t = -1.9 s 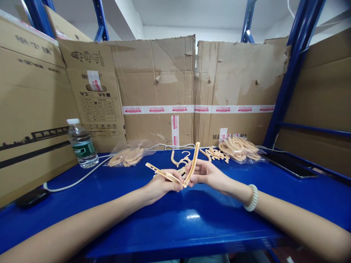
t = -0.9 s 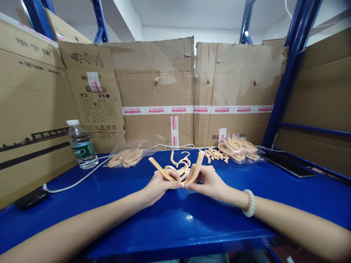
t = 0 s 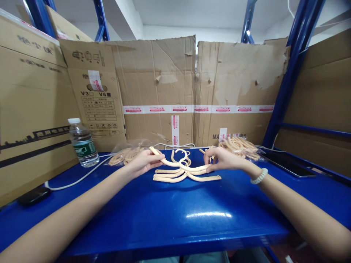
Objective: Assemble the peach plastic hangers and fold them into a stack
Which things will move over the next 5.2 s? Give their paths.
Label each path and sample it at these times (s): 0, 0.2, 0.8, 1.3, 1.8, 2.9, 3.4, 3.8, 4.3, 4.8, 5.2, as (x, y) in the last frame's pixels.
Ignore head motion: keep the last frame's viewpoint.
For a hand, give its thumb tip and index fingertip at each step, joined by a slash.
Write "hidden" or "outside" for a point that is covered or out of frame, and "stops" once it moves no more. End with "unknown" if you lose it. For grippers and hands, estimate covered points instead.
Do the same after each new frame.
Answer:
left hand: (165, 156)/(162, 155) (164, 168)/(162, 165) (166, 182)/(164, 181) (166, 180)/(165, 180) (165, 178)/(166, 175) (172, 181)/(173, 175) (171, 181)/(173, 176) (171, 181)/(174, 176) (170, 181)/(174, 174) (172, 177)/(174, 173) (172, 177)/(174, 173)
right hand: (206, 171)/(208, 167) (210, 177)/(214, 172) (215, 185)/(214, 180) (215, 184)/(215, 179) (210, 182)/(213, 174) (196, 184)/(194, 173) (198, 183)/(194, 172) stops

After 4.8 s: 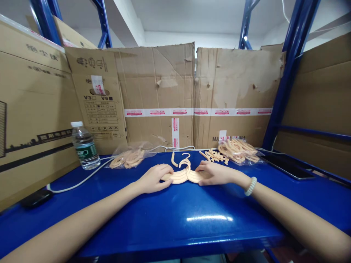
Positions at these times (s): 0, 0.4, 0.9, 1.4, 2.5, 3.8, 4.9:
peach hanger arm: (173, 160) (173, 160) (173, 160) (173, 160) (173, 160) (169, 166) (176, 174)
peach hanger hook: (186, 155) (186, 155) (186, 155) (186, 155) (186, 155) (195, 151) (190, 159)
left hand: (172, 180)/(174, 175) (172, 179)/(174, 176) (172, 179)/(174, 176) (170, 174)/(172, 172) (167, 164)/(174, 163) (166, 164)/(170, 167) (183, 177)/(176, 168)
right hand: (199, 184)/(195, 174) (199, 183)/(195, 173) (200, 184)/(195, 172) (208, 163)/(204, 165) (199, 157)/(193, 156) (198, 145)/(198, 149) (193, 169)/(196, 162)

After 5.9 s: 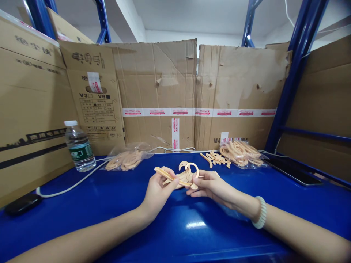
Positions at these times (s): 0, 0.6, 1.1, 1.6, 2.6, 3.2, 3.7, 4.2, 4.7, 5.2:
peach hanger hook: (194, 168) (194, 168) (195, 168) (196, 169) (194, 174) (181, 169) (178, 169) (179, 170) (178, 172) (176, 175)
peach hanger arm: (207, 159) (207, 159) (207, 159) (207, 159) (207, 159) (207, 159) (207, 157) (202, 155) (190, 160) (193, 160)
left hand: (180, 179)/(174, 179) (181, 180)/(176, 181) (184, 184)/(180, 185) (186, 186)/(183, 187) (184, 179)/(177, 176) (190, 188)/(185, 185) (188, 186)/(183, 182) (190, 185)/(183, 181) (189, 188)/(182, 182) (188, 191)/(180, 183)
right hand: (191, 179)/(190, 179) (192, 178)/(191, 179) (192, 180)/(196, 182) (191, 182)/(194, 181) (189, 188)/(195, 185) (205, 165)/(204, 165) (208, 163)/(207, 166) (207, 152)/(205, 152) (201, 161)/(197, 161) (195, 176)/(192, 169)

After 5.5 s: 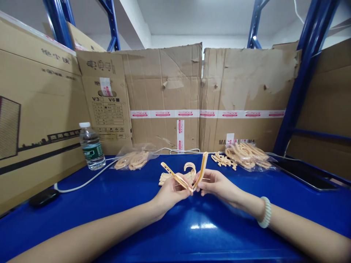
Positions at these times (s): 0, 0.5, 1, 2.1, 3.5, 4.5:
stack of peach hangers: (191, 178) (191, 178) (191, 178) (191, 178) (191, 172) (187, 162)
peach plastic hanger: (196, 184) (196, 184) (196, 184) (196, 184) (191, 177) (187, 166)
peach hanger arm: (176, 178) (178, 176) (179, 174) (166, 164) hidden hidden
peach hanger hook: (183, 178) (186, 179) (187, 175) (186, 152) hidden hidden
left hand: (196, 193)/(189, 187) (197, 194)/(191, 184) (197, 194)/(193, 184) (175, 163)/(172, 163) (168, 175)/(166, 180) (165, 171)/(168, 171)
right hand: (196, 186)/(194, 180) (196, 188)/(195, 182) (198, 190)/(196, 185) (212, 171)/(212, 170) (218, 179)/(217, 180) (213, 171)/(206, 167)

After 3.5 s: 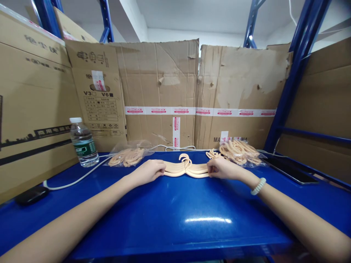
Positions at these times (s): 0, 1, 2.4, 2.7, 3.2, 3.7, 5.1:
stack of peach hangers: (186, 168) (182, 159) stops
peach plastic hanger: (186, 172) (182, 163) (182, 162) (182, 162) (182, 162) (182, 162) (181, 158)
left hand: (163, 171)/(161, 176) (161, 168)/(163, 167) (162, 168)/(166, 166) (162, 168)/(166, 166) (162, 169)/(166, 164) stops
right hand: (212, 175)/(211, 176) (207, 167)/(200, 164) (208, 172)/(201, 165) (216, 157)/(213, 159) (222, 155)/(219, 155) (221, 158)/(213, 152) (216, 146)/(215, 147)

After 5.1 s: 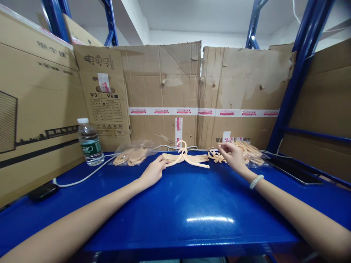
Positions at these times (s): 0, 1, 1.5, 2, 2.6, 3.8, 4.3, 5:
peach plastic hanger: (184, 158) (183, 160) (182, 161) (182, 161) (183, 158) (183, 173) stops
small peach hanger clip: (218, 148) (217, 153) (215, 157) (215, 157) hidden (225, 177) (223, 174) (224, 175)
left hand: (164, 166)/(172, 163) (163, 166)/(169, 166) (162, 166)/(169, 166) (163, 166)/(170, 166) (164, 166)/(172, 165) (160, 173)/(164, 173) (160, 170)/(161, 172) (159, 162)/(163, 162)
right hand: (218, 146)/(217, 147) (209, 161)/(212, 161) (207, 164)/(211, 162) (206, 165)/(210, 164) unknown

